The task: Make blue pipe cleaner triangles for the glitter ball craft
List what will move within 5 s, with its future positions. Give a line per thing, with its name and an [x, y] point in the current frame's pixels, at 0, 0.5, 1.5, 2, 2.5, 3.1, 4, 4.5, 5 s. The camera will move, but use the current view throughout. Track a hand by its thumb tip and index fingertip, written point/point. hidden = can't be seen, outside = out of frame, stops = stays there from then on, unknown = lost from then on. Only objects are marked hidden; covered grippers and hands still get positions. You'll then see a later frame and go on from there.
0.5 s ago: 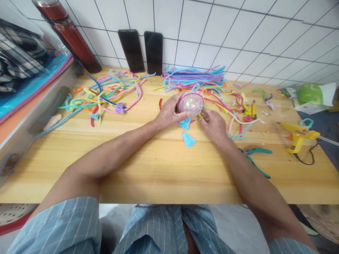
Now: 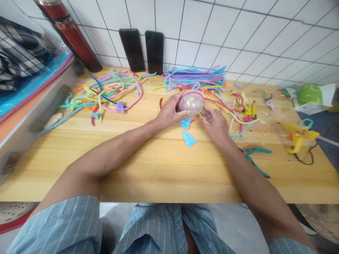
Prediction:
left hand: [191, 114]/[187, 93] [175, 95]/[178, 91] [184, 110]/[185, 99] [213, 171]/[216, 142] [224, 138]/[214, 146] [199, 146]/[179, 150] [194, 157]/[181, 160] [193, 163]/[181, 163] [193, 161]/[180, 162]
right hand: [199, 116]/[201, 110] [216, 111]/[210, 108] [188, 126]/[186, 123] unknown

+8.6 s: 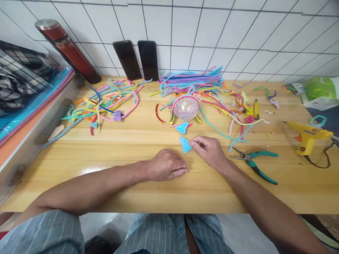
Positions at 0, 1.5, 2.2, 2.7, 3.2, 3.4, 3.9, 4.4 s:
left hand: [188, 170]/[180, 170] [187, 165]/[184, 167] [175, 136]/[174, 140] [180, 115]/[169, 95] [188, 122]/[183, 94] stops
right hand: [189, 141]/[191, 149] [191, 141]/[192, 147] [194, 137]/[195, 142] [194, 136]/[195, 141] [194, 136]/[194, 141] [193, 136]/[193, 142] [196, 130]/[197, 127] [190, 119]/[197, 106]

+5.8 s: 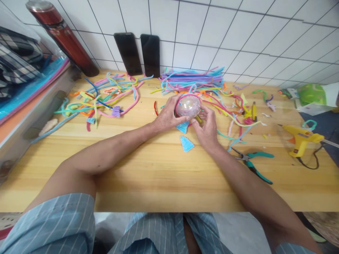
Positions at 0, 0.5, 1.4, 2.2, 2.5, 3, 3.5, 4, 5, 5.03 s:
left hand: [190, 120]/[185, 94] [190, 120]/[185, 94] [191, 121]/[185, 94] [192, 121]/[185, 94] [191, 120]/[185, 94] [190, 120]/[185, 92] [174, 110]/[175, 117] [175, 115]/[177, 120] [177, 115]/[180, 119] [177, 115]/[180, 119]
right hand: [191, 120]/[199, 106] [191, 120]/[199, 106] [192, 118]/[200, 106] [192, 119]/[200, 106] [192, 119]/[200, 107] [192, 119]/[200, 107] [196, 120]/[204, 108] [198, 119]/[203, 108] [229, 115]/[226, 115] [228, 114]/[226, 115]

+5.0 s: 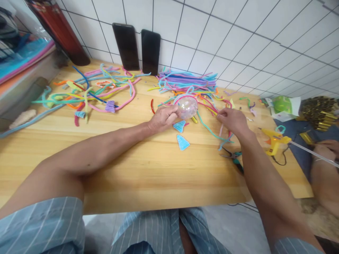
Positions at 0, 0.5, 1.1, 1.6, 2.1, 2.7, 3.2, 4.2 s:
yellow pipe cleaner: [209, 109] [210, 108] [216, 109] [216, 110] [214, 114] [212, 115] [210, 123] [210, 123]
right hand: [219, 117]/[217, 117] [216, 114]/[217, 115] [227, 111]/[223, 109] [232, 113]/[225, 113] [228, 114]/[222, 115] [226, 117]/[221, 117] [225, 120]/[220, 120] [214, 120]/[207, 120]

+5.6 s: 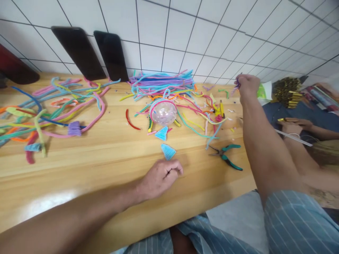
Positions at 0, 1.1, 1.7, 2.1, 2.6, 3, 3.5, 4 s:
short dark purple pipe cleaner: [238, 83] [179, 141] [188, 136] [182, 137] [187, 141] [202, 130] [176, 140] [172, 149]
short pale pink pipe cleaner: [235, 90] [167, 157] [174, 161] [174, 161] [182, 171] [146, 142] [98, 104] [98, 104]
left hand: [174, 171]/[180, 180] [181, 160]/[177, 158] [182, 168]/[177, 171] [186, 164]/[178, 160] [185, 168]/[179, 181] [160, 128]/[157, 145] [170, 146]/[166, 131] [169, 156]/[166, 161]
right hand: [239, 76]/[231, 79] [179, 149]/[180, 141] [182, 141]/[185, 144] [178, 144]/[181, 145] [182, 146]/[187, 151] [196, 131]/[200, 136] [177, 145]/[174, 142] [171, 152]/[171, 148]

